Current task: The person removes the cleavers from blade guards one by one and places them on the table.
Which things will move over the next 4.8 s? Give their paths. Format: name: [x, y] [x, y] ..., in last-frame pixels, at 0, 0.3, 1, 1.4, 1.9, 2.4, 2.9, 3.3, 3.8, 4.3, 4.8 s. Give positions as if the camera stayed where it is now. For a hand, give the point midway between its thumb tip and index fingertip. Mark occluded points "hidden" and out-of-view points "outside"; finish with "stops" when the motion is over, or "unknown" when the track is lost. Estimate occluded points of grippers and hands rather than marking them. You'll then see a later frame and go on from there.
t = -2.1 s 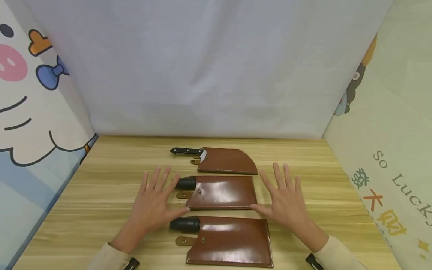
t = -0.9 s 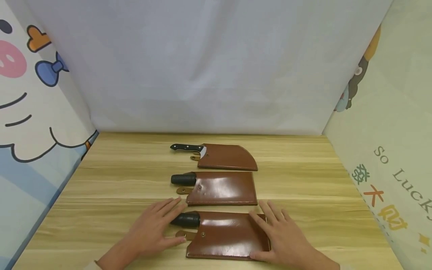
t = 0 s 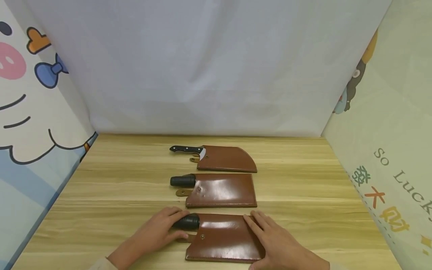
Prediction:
black-bladed cleaver: [190, 221] [190, 222] [187, 218] [186, 214] [185, 214] [185, 216] [189, 221] [186, 223] [183, 222] [180, 223] [176, 225]
rectangular brown leather blade guard: [229, 238] [229, 239] [228, 236] [227, 230] [229, 228] [232, 229] [239, 229] [244, 230] [247, 229] [255, 230] [261, 233]
left hand: [189, 218] [190, 218] [186, 213] [184, 210] [183, 210] [182, 211] [176, 209] [170, 210] [163, 207] [156, 208] [150, 208]
right hand: [242, 233] [243, 233] [244, 229] [244, 226] [247, 223] [248, 223] [254, 223] [258, 224] [262, 224] [269, 226] [273, 227]

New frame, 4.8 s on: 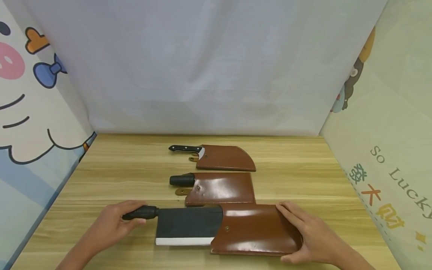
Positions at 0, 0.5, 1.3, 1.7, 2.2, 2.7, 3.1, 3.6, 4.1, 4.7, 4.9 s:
black-bladed cleaver: [175, 224] [170, 224] [165, 233] [165, 234] stops
rectangular brown leather blade guard: [259, 230] [266, 229] [270, 235] [269, 235] stops
left hand: [149, 207] [142, 208] [136, 217] [139, 219] [141, 220] [141, 222] [146, 206] [169, 184] [184, 175] [189, 175] [189, 178]
right hand: [271, 225] [278, 226] [282, 230] [280, 229] [278, 230] [275, 230] [274, 222] [258, 194] [239, 183] [234, 184] [233, 186]

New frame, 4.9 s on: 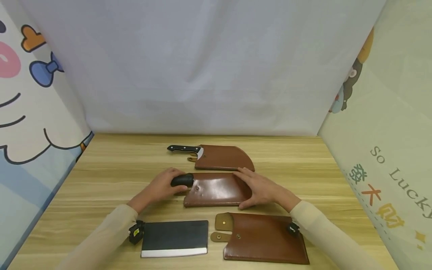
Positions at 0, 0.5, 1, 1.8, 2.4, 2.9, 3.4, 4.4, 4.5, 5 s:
rectangular brown leather blade guard: [219, 190] [219, 189] [220, 190] [222, 185] [219, 183] [221, 184] [223, 184] [228, 186] stops
left hand: [186, 177] [186, 178] [186, 178] [186, 173] [183, 172] [180, 172] [177, 171] [167, 172] [167, 172] [162, 171]
right hand: [231, 186] [232, 187] [234, 187] [239, 182] [237, 180] [238, 181] [240, 181] [243, 182] stops

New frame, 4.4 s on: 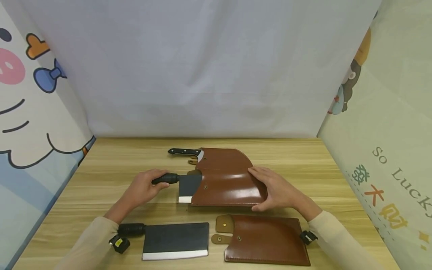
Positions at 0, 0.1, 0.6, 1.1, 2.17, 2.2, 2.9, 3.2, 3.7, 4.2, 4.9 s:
black-bladed cleaver: [184, 184] [184, 184] [182, 184] [180, 186] [177, 185] [177, 185] [172, 185] [171, 189] [169, 194] [169, 197] [169, 200]
rectangular brown leather blade guard: [231, 188] [231, 188] [234, 188] [240, 188] [250, 188] [249, 188] [260, 183] [263, 184] [263, 190] [262, 190] [262, 194]
left hand: [170, 176] [169, 176] [165, 175] [161, 175] [153, 174] [153, 174] [146, 175] [144, 178] [143, 182] [143, 185] [145, 189]
right hand: [246, 185] [246, 185] [249, 184] [254, 186] [263, 185] [263, 185] [275, 183] [277, 183] [277, 186] [275, 186] [274, 190]

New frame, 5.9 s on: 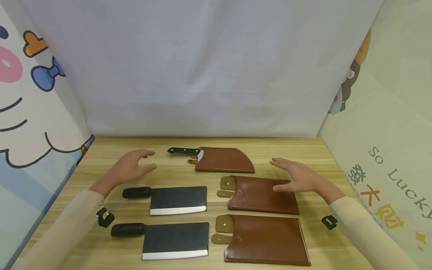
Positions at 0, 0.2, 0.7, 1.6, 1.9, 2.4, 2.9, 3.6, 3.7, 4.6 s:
left hand: [157, 158] [164, 151] [179, 148] [181, 149] [181, 149] [180, 150] [180, 148] [180, 148] [180, 149] [179, 153]
right hand: [265, 172] [259, 165] [244, 153] [233, 159] [233, 161] [234, 160] [236, 157] [239, 157] [239, 158] [239, 162]

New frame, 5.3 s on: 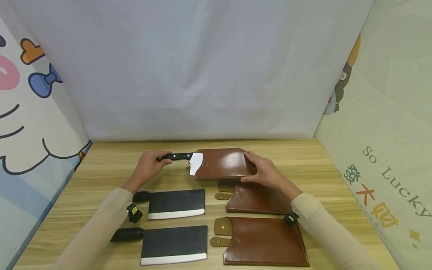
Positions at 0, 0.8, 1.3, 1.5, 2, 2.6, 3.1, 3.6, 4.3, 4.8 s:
silver cleaver with riveted handle: [192, 160] [190, 162] [187, 161] [186, 162] [185, 162] [183, 162] [177, 158] [175, 163] [174, 167] [177, 170]
curved brown leather blade guard: [226, 164] [230, 164] [233, 162] [235, 162] [239, 163] [245, 164] [248, 160] stops
left hand: [172, 155] [165, 156] [159, 155] [156, 155] [153, 155] [148, 155] [142, 153] [140, 155] [142, 159] [145, 163]
right hand: [238, 163] [243, 163] [245, 162] [246, 163] [250, 164] [256, 165] [260, 162] stops

